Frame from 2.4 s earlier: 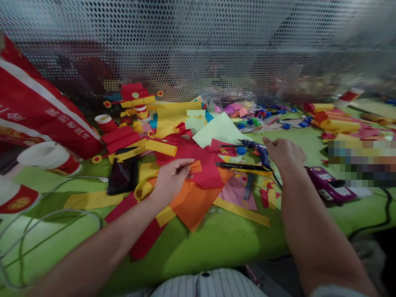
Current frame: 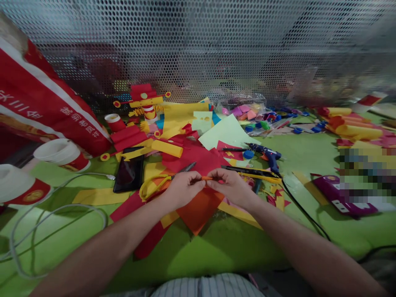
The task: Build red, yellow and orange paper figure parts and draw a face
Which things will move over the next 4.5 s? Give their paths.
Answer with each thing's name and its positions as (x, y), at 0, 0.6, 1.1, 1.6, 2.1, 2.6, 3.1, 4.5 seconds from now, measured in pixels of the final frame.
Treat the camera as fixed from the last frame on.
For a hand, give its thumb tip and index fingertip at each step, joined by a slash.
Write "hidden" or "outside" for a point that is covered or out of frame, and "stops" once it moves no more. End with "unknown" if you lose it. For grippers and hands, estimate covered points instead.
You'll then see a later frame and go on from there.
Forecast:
small folded orange paper piece: (205, 179) (205, 181) (205, 182) (205, 182) (205, 181) (205, 181) (203, 179) (210, 171)
left hand: (205, 183)/(200, 190) (204, 185)/(201, 192) (205, 186)/(200, 193) (205, 185)/(200, 193) (205, 186)/(201, 193) (206, 186)/(203, 192) (203, 175)/(201, 176) (209, 183)/(205, 173)
right hand: (207, 183)/(207, 184) (208, 186)/(206, 187) (208, 187)/(206, 188) (208, 183)/(207, 184) (206, 185)/(205, 184) (205, 186)/(206, 184) (205, 183)/(202, 174) (212, 175)/(211, 166)

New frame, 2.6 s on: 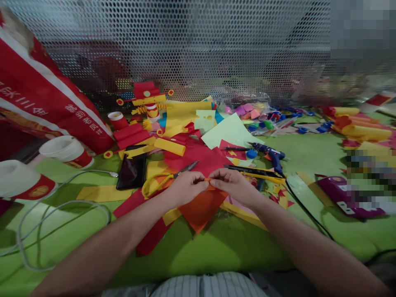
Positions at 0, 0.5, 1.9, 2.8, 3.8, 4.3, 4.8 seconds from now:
small folded orange paper piece: (208, 180) (205, 177) (213, 169) (207, 174) (204, 177) stops
red and white paper cup: (118, 120) (118, 120) (118, 120) (118, 120) (115, 115) (129, 115) (150, 116)
left hand: (209, 185)/(205, 190) (205, 173)/(203, 175) (212, 182)/(208, 171) (156, 137)/(154, 145) (138, 115)/(131, 112) (133, 111)/(120, 114) (148, 120)/(141, 101)
right hand: (208, 184)/(209, 183) (208, 181)/(205, 173) (215, 173)/(214, 165) (211, 179)/(208, 171) (210, 178)/(205, 175) (210, 178)/(204, 175) (211, 177)/(207, 173)

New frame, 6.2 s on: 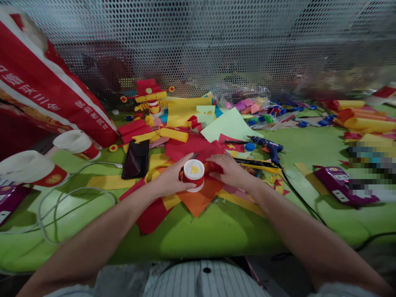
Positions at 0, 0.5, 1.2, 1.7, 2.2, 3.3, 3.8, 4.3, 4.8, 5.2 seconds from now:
small folded orange paper piece: hidden (210, 159) (196, 167) (195, 167) (195, 166) (195, 167) (193, 166) (195, 164) stops
left hand: (195, 187)/(194, 153) (195, 186)/(193, 152) (199, 183)/(192, 151) (199, 183)/(192, 160) (200, 184)/(192, 162) (199, 184)/(191, 163) (200, 184)/(191, 164) (201, 184)/(191, 157) (200, 183)/(191, 154) (200, 184)/(188, 167)
right hand: (209, 173)/(204, 163) (214, 164)/(211, 158) (203, 170)/(197, 160) (200, 170)/(194, 161) (200, 172)/(192, 160) (202, 168)/(195, 158) (199, 165)/(192, 163) (195, 174)/(194, 151) (196, 171)/(198, 143) (195, 173)/(195, 145)

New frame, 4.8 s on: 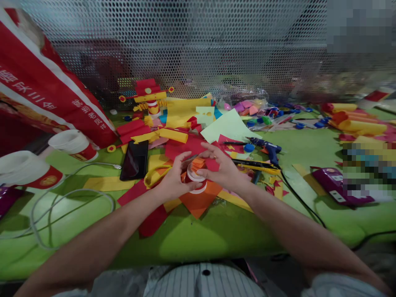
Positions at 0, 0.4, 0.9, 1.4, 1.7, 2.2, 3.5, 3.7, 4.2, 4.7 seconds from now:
small folded orange paper piece: (198, 165) (197, 166) (196, 165) (196, 166) (196, 166) (197, 167) (198, 167) (209, 152) (209, 159) (209, 159)
left hand: (201, 185)/(192, 155) (201, 185)/(189, 168) (200, 185)/(190, 167) (200, 185)/(189, 167) (200, 185)/(190, 167) (200, 185)/(190, 167) (199, 186)/(189, 167) (199, 186)/(188, 167) (199, 186)/(195, 161) (201, 186)/(196, 160)
right hand: (197, 172)/(199, 144) (196, 174)/(196, 146) (202, 171)/(201, 145) (200, 171)/(196, 148) (201, 171)/(196, 147) (198, 173)/(197, 147) (201, 172)/(200, 146) (210, 158)/(214, 136) (220, 148)/(220, 145) (264, 154)/(277, 151)

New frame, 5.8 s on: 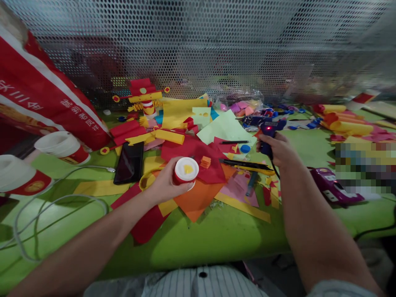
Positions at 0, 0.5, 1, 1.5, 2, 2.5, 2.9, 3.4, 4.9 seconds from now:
blue hot glue gun: (270, 129) (287, 128) (289, 122) (288, 123) (287, 122) (263, 124) (229, 125) (226, 130) (228, 159)
red and white paper cup: (186, 173) (224, 144) (228, 142) (228, 142) (225, 144) (200, 154) (167, 166) (164, 161) (185, 177)
left hand: (191, 184)/(187, 161) (235, 141)/(233, 138) (241, 139)/(234, 142) (238, 136)/(234, 141) (236, 143)/(232, 145) unknown
right hand: (258, 136)/(263, 135) (269, 131)/(266, 129) (272, 130)/(269, 128) (268, 132)/(269, 130) (268, 132)/(268, 130) (247, 131)/(245, 132) (222, 136)/(224, 138) (222, 137)/(224, 141) (231, 179)/(232, 175)

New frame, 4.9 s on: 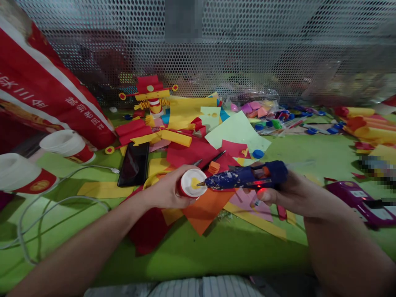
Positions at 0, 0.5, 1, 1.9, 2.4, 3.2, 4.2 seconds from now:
blue hot glue gun: (251, 177) (245, 178) (250, 180) (246, 178) (247, 178) (249, 179) (272, 146)
red and white paper cup: (192, 185) (193, 185) (193, 184) (194, 186) (193, 185) (194, 187) (205, 197)
left hand: (197, 202)/(199, 173) (197, 202)/(201, 174) (197, 201)/(199, 173) (197, 203)/(201, 174) (197, 203)/(200, 174) (198, 204)/(201, 174) (212, 220)/(209, 181)
right hand: (248, 196)/(248, 189) (249, 198)/(244, 194) (253, 199)/(252, 198) (251, 199)/(248, 198) unknown

